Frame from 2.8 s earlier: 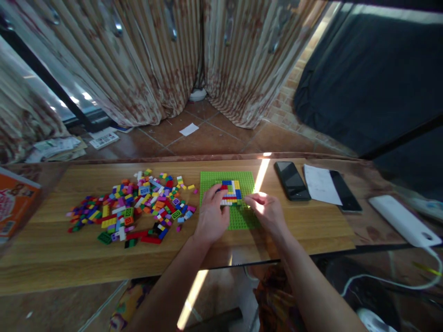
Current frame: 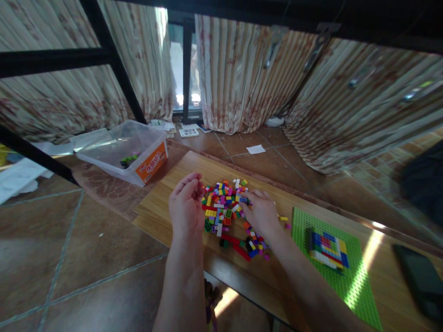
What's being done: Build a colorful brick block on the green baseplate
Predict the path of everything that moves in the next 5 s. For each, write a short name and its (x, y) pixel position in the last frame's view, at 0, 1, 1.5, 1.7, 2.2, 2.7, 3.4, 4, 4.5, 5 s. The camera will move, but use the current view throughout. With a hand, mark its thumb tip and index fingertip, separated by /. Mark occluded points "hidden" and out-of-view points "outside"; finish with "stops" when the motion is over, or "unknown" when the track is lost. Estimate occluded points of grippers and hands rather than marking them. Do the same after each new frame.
left hand: (199, 180)/(196, 176) (219, 181)/(216, 177) (333, 252)/(341, 250) (330, 250)/(338, 248) (325, 252)/(334, 252) (326, 253)/(335, 254) (327, 254)/(336, 256) (319, 247)/(326, 241) (285, 212)/(285, 205) (250, 192)/(248, 186)
right hand: (241, 202)/(238, 198) (281, 230)/(275, 228) (363, 286)/(352, 281) (354, 272)/(347, 268) (354, 268)/(343, 265) (354, 268)/(348, 264) (347, 257)/(349, 251) (387, 266)/(369, 255) (319, 234)/(317, 224) (305, 230)/(307, 218)

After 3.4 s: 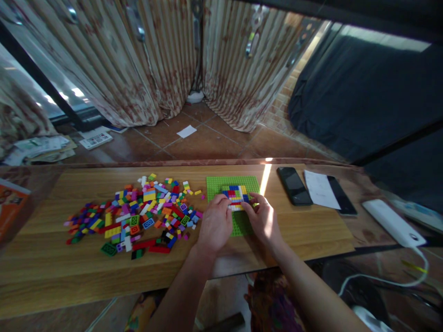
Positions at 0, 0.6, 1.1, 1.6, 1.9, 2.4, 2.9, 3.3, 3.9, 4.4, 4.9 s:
left hand: (229, 209)/(235, 206) (222, 207)/(227, 199) (183, 194)/(186, 187) (139, 194)/(141, 187) (50, 219)/(37, 215) (80, 210)/(88, 205) (80, 207)/(94, 205) (63, 208)/(73, 204) (64, 210)/(70, 204) (69, 208)/(76, 201) (74, 207)/(82, 200)
right hand: (244, 202)/(248, 195) (263, 195)/(258, 191) (221, 196)/(221, 187) (206, 201)/(209, 188) (182, 205)/(187, 187) (168, 201)/(173, 190) (152, 202)/(156, 197) (136, 179)/(145, 175) (139, 189)/(139, 194) (149, 208)/(146, 202) (151, 211)/(140, 203)

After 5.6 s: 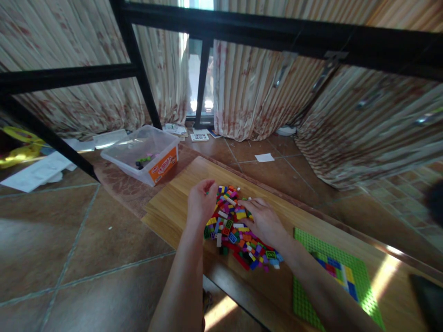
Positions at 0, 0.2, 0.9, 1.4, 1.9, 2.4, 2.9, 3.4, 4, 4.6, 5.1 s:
long yellow brick: hidden hidden hidden (267, 222) (301, 234) (336, 253) hidden hidden hidden hidden (292, 237)
light blue brick: hidden hidden hidden (274, 226) (309, 241) (344, 261) (322, 256) (322, 263) (321, 263) hidden hidden
orange brick: hidden hidden hidden (279, 221) (315, 241) (350, 259) (327, 258) hidden hidden hidden hidden
left hand: (215, 184)/(217, 183) (216, 185)/(217, 183) (243, 208)/(244, 209) (275, 231)/(278, 232) (318, 241)/(314, 244) (359, 265)/(347, 270) (324, 241)/(313, 259) (320, 245)/(312, 263) (325, 241)/(307, 258) (306, 237)/(303, 256) (294, 218)/(300, 236)
right hand: (243, 218)/(237, 205) (243, 220)/(237, 205) (242, 222)/(243, 201) (285, 230)/(280, 222) (325, 243)/(312, 243) (359, 258)/(340, 265) (334, 250)/(320, 265) (331, 249)/(314, 261) (332, 248)/(319, 266) (316, 245)/(301, 256) (312, 240)/(300, 244)

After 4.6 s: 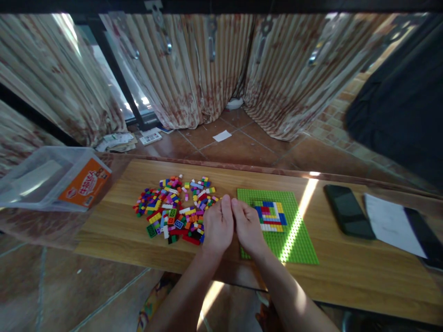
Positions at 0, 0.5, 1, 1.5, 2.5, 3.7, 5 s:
long yellow brick: hidden (213, 204) (209, 203) (220, 198) (226, 199) hidden hidden
left hand: (227, 198)/(231, 215) (210, 187)/(221, 200) (210, 199)/(216, 190) (221, 199)/(216, 184) (232, 203)/(231, 211) (186, 209)/(190, 205) (185, 197)/(188, 194)
right hand: (233, 201)/(229, 216) (235, 199)/(231, 205) (224, 202)/(219, 198) (232, 197)/(227, 195) (229, 201)/(227, 205) (216, 213)/(216, 211) (221, 212)/(218, 213)

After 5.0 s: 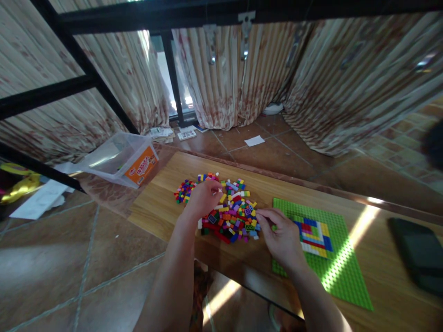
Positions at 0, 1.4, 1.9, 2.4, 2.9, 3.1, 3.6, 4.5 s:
dark green brick: (188, 217) (188, 217) (188, 217) (186, 219) (185, 220) (185, 219) (229, 217) (338, 218)
small purple brick: hidden (238, 200) (246, 208) (254, 217) (250, 222) (251, 221) hidden hidden
left hand: (221, 193)/(224, 191) (239, 202)/(243, 203) (257, 213)/(262, 212) (220, 191)/(222, 192) (187, 229)/(186, 218) (186, 226)/(185, 218) (229, 223)/(234, 220) (291, 220)/(292, 217)
right hand: (259, 216)/(254, 216) (263, 214)/(256, 215) (254, 221)/(252, 210) (254, 221)/(253, 215) (249, 220)/(249, 211) (250, 220)/(249, 213) (238, 231)/(238, 214) (338, 225)/(338, 216)

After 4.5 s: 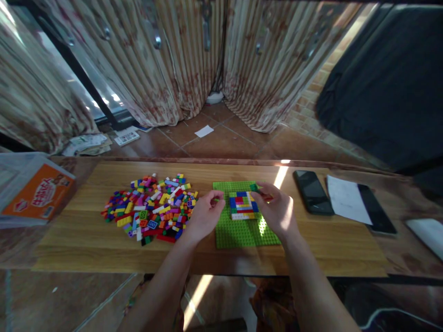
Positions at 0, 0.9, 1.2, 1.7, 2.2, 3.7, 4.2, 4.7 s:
dark green brick: (254, 187) (232, 194) stops
yellow brick: hidden hidden hidden hidden hidden (122, 217) (208, 205) (243, 201)
left hand: (223, 201)/(225, 198) (224, 203)/(231, 191) (223, 206)/(228, 188) (226, 209)/(225, 188) (232, 221)/(228, 191) (124, 223)/(121, 221) (212, 209)/(212, 200) (244, 203)/(242, 199)
right hand: (254, 193)/(255, 185) (232, 200)/(234, 192) (234, 200)/(232, 191) (233, 200)/(231, 194) (234, 200)/(231, 194) (246, 189)/(244, 186) (266, 186)/(262, 184) (245, 214)/(242, 197)

